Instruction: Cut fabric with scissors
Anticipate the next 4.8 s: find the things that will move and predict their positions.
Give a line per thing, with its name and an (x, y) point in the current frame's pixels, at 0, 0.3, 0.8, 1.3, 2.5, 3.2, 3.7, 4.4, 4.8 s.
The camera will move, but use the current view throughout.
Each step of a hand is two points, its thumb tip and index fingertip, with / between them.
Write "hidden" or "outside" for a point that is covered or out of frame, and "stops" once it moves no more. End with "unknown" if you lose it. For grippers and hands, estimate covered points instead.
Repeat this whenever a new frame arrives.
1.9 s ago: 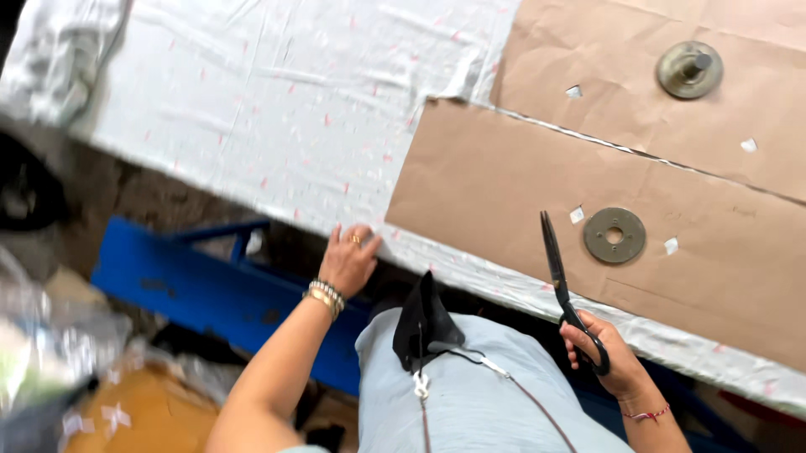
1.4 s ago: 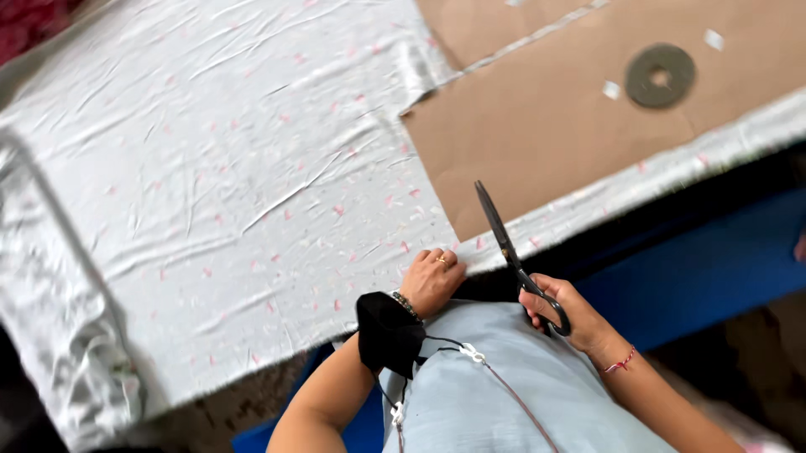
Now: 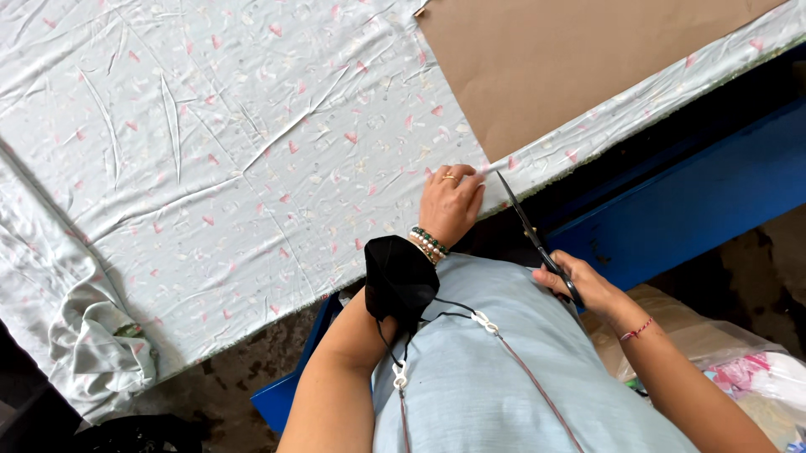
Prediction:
black tailor's scissors: (538, 244) (536, 238) (541, 244) (533, 231) (511, 197) (496, 175) (484, 157) (471, 133) (465, 122)
left hand: (484, 189)/(484, 183) (483, 197)/(474, 185) (486, 203)/(475, 187) (487, 208)/(476, 189) (485, 210)/(471, 195) stops
right hand: (535, 275)/(544, 279) (537, 270)/(547, 278) (537, 275)/(553, 281) (525, 261)/(542, 268) (503, 228)/(523, 237) (486, 196)/(510, 211) (473, 179)/(499, 192) (459, 152)/(485, 167) (454, 140)/(480, 155)

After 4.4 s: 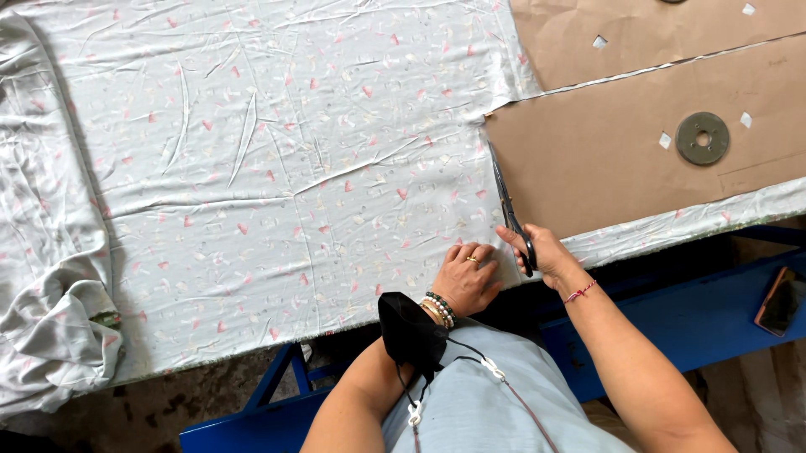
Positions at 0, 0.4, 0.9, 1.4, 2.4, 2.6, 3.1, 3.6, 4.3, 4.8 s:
black tailor's scissors: (509, 213) (506, 202) (505, 192) (503, 184) (503, 176) (503, 176) (505, 184) (577, 248) (703, 223) (794, 194)
left hand: (501, 283)/(493, 268) (501, 284)/(494, 269) (500, 283)/(494, 267) (501, 281)/(495, 267) (500, 281)/(495, 266) (500, 280)/(495, 267) (498, 280)/(496, 267) (510, 268)/(508, 255) (607, 219)/(609, 208) (585, 202)/(585, 185)
right hand: (496, 225)/(512, 244) (493, 214)/(509, 233) (489, 204)/(507, 223) (486, 195)/(503, 215) (488, 190)/(507, 210) (488, 189)/(508, 209) (495, 199)/(508, 219) (570, 266)/(570, 283) (702, 248)/(698, 257) (785, 211)/(774, 227)

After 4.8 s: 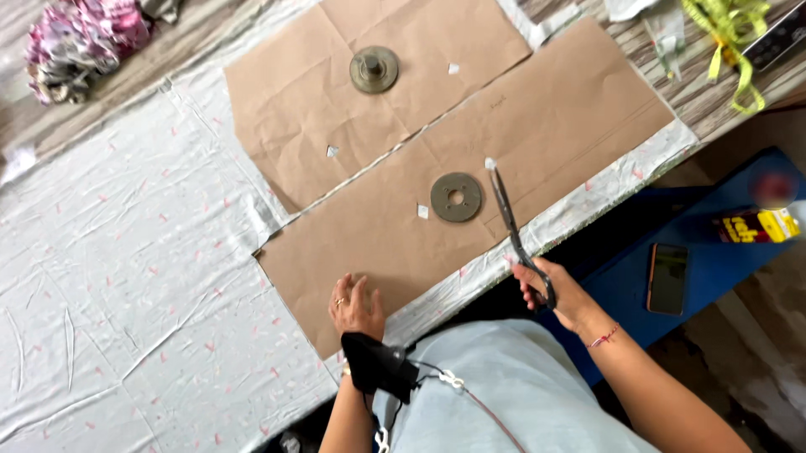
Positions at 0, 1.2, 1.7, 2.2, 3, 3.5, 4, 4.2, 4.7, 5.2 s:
black tailor's scissors: (518, 243) (606, 83) (604, 70) (599, 57) (573, 86) (561, 64) (550, 51) (548, 52) (538, 38) (533, 29)
left hand: (375, 292)/(365, 280) (534, 144)/(521, 123) (516, 89)/(501, 70) (518, 84)/(501, 67) stops
right hand: (511, 264)/(516, 277) (609, 103)/(627, 112) (613, 91)/(635, 96) (613, 82)/(638, 82) (571, 111)/(594, 116) (558, 91)/(586, 97) (549, 78)/(576, 84) (545, 79)/(572, 86) (533, 66)/(561, 75) (529, 57)/(557, 67)

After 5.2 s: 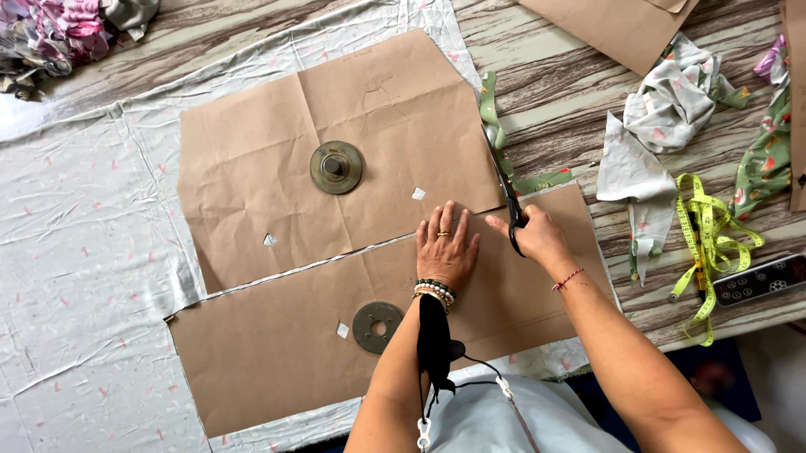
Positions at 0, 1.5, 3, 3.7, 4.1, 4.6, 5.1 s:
black tailor's scissors: (506, 187) (494, 164) (495, 162) (494, 152) (494, 145) (515, 132) (512, 111)
right hand: (490, 220)/(519, 232) (488, 203)/(507, 201) (479, 193)/(504, 209) (475, 181)/(505, 194) (477, 171)/(505, 185) (503, 166)/(534, 173) (510, 149)/(545, 148)

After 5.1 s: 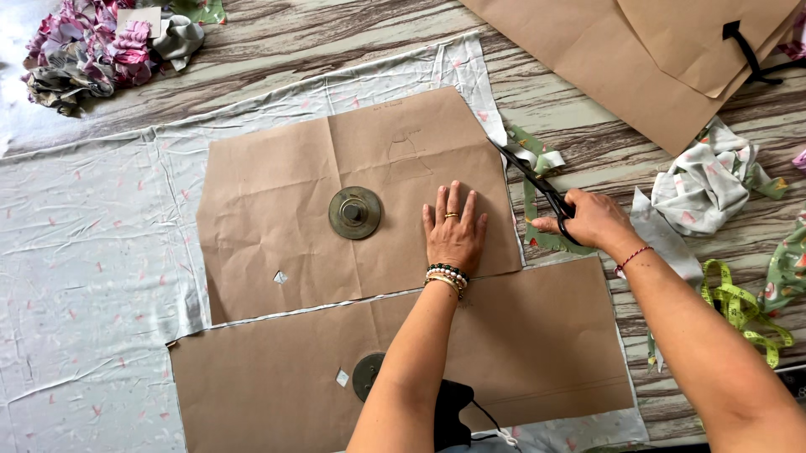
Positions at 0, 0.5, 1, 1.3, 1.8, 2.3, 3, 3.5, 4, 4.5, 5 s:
black tailor's scissors: (536, 182) (527, 177) (521, 172) (518, 169) (508, 157) (497, 148) (490, 132) (495, 135) (576, 317) (518, 327) (466, 378)
right hand: (531, 221)/(567, 222) (519, 215)/(553, 215) (510, 212)/(544, 212) (507, 206)/(541, 208) (492, 193)/(528, 195) (482, 184)/(518, 184) (478, 167)/(515, 168) (487, 172)/(521, 173) (576, 338)/(579, 348) (522, 349)/(531, 355) (471, 400)/(485, 405)

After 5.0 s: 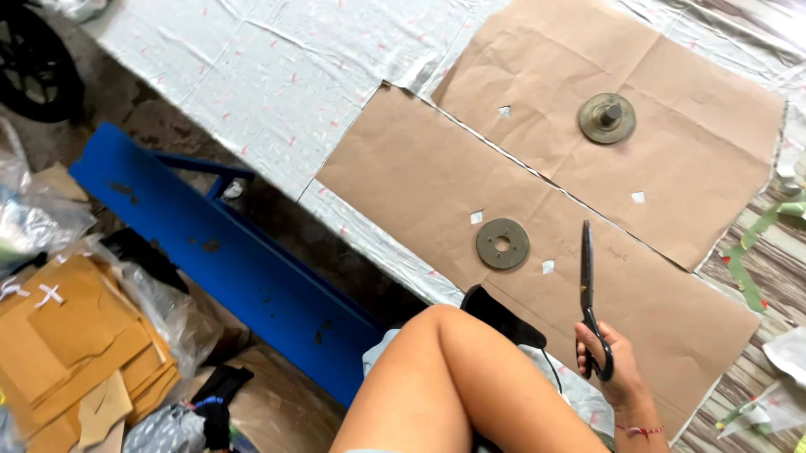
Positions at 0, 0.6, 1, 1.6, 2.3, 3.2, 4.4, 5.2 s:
black tailor's scissors: (589, 310) (436, 207) (400, 142) (397, 145) (388, 132) (385, 117) (399, 101) (409, 90)
left hand: (685, 417)/(744, 402) (397, 124)/(404, 111) (406, 96)/(427, 83) (414, 91)/(430, 95) (414, 86)/(427, 95) (416, 106)/(424, 95) (415, 98)/(415, 94) (412, 96)/(411, 92)
right hand: (578, 326)/(582, 340) (424, 220)/(424, 236) (389, 147)/(388, 171) (383, 154)/(380, 176) (378, 139)/(372, 163) (368, 113)/(366, 140) (377, 105)/(378, 134) (390, 86)/(393, 117)

